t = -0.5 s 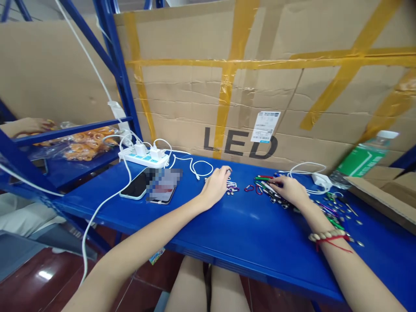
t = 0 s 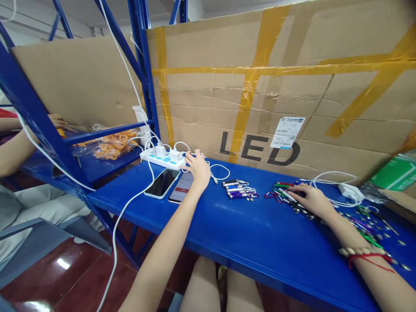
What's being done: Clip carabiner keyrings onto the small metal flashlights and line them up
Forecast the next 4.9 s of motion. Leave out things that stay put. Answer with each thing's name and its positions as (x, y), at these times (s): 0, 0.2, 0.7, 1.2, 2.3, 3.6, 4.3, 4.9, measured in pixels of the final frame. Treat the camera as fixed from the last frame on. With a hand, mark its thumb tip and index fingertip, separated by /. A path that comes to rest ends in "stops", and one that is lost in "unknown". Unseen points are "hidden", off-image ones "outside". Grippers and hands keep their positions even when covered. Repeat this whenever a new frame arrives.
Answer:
green metal mini flashlight: hidden hidden hidden (261, 186) (264, 195) (263, 196) (264, 201) (264, 194)
left hand: (200, 155)/(201, 154) (190, 156)/(190, 155) (199, 152)/(200, 149) (262, 189)/(263, 186) (266, 198)/(263, 193) (264, 198)/(266, 198) (265, 202)/(262, 204) (263, 195)/(268, 192)

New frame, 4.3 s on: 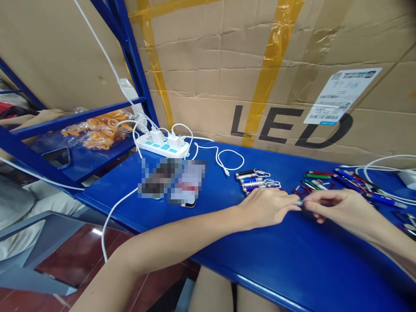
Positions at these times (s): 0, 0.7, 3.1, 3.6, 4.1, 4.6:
green metal mini flashlight: (298, 204) (298, 195) (298, 205) (296, 202) (295, 207) (292, 204)
left hand: (300, 207)/(292, 208) (298, 198)/(304, 191) (294, 208)/(293, 205) (303, 207)/(302, 202) (297, 208)/(301, 211) (293, 206)/(298, 208)
right hand: (297, 207)/(302, 208) (301, 193)/(308, 207) unknown

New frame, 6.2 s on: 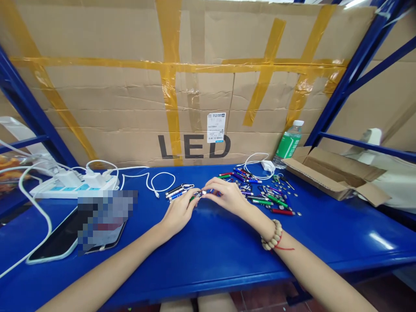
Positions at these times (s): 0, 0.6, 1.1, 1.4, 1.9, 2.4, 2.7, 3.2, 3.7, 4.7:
green metal mini flashlight: (196, 196) (196, 196) (194, 198) (194, 203) (194, 206) (195, 203) (195, 202) (191, 199) (193, 200) (195, 205)
purple carabiner keyring: (204, 192) (203, 193) (201, 194) (203, 199) (202, 205) (202, 200) (203, 197) (203, 193) (203, 196) (203, 203)
left hand: (197, 196)/(201, 194) (197, 197)/(201, 192) (198, 197)/(203, 194) (198, 202)/(201, 202) (199, 207)/(201, 206) (199, 203)/(205, 200) (199, 202)/(204, 199) (198, 197)/(202, 194) (199, 199)/(204, 197) (199, 205)/(204, 204)
right hand: (205, 195)/(202, 192) (203, 197)/(200, 193) (201, 196)/(202, 194) (202, 203)/(204, 201) (201, 210)/(205, 209) (200, 206)/(205, 206) (200, 204)/(206, 204) (204, 198)/(201, 193) (204, 200)/(202, 195) (202, 205)/(205, 204)

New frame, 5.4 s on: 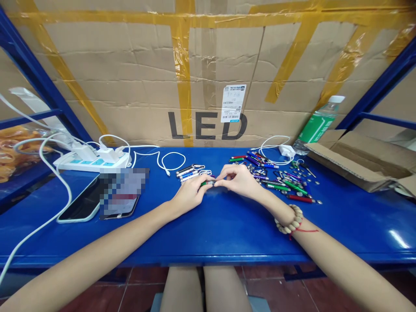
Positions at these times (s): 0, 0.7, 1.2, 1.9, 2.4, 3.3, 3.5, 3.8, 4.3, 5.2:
right hand: (212, 183)/(216, 182) (212, 182)/(218, 185) (214, 179)/(217, 176) (212, 183)/(216, 183) (212, 183)/(217, 184) (212, 182)/(218, 184) (212, 181)/(218, 183) (214, 178)/(216, 174) (217, 183)/(218, 182) (212, 182)/(217, 187)

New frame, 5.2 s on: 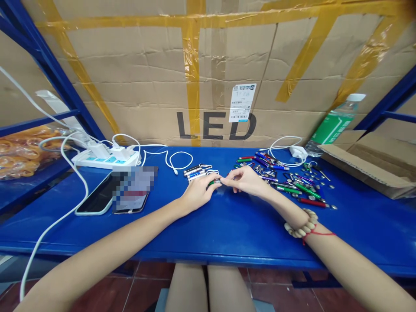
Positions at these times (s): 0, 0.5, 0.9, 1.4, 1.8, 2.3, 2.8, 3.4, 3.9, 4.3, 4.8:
left hand: (220, 183)/(223, 181) (219, 180)/(223, 182) (221, 188)/(220, 189) (219, 186)/(217, 188) (219, 185)/(220, 183) (221, 185)/(226, 179) (221, 182)/(225, 183) (221, 183)/(220, 190) (220, 186)/(220, 187) (217, 186)/(218, 187) (219, 183)/(224, 178)

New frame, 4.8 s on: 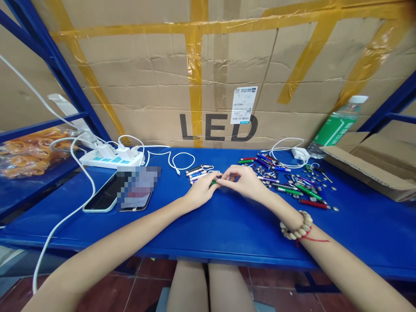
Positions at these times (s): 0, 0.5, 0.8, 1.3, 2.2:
left hand: (220, 183)/(225, 179) (220, 177)/(218, 174) (222, 179)/(217, 177) (223, 180)/(220, 178) (225, 185)/(222, 184)
right hand: (219, 180)/(223, 181) (227, 187)/(227, 178) (236, 202)/(232, 190) (226, 186)/(222, 182) (222, 180)/(219, 179)

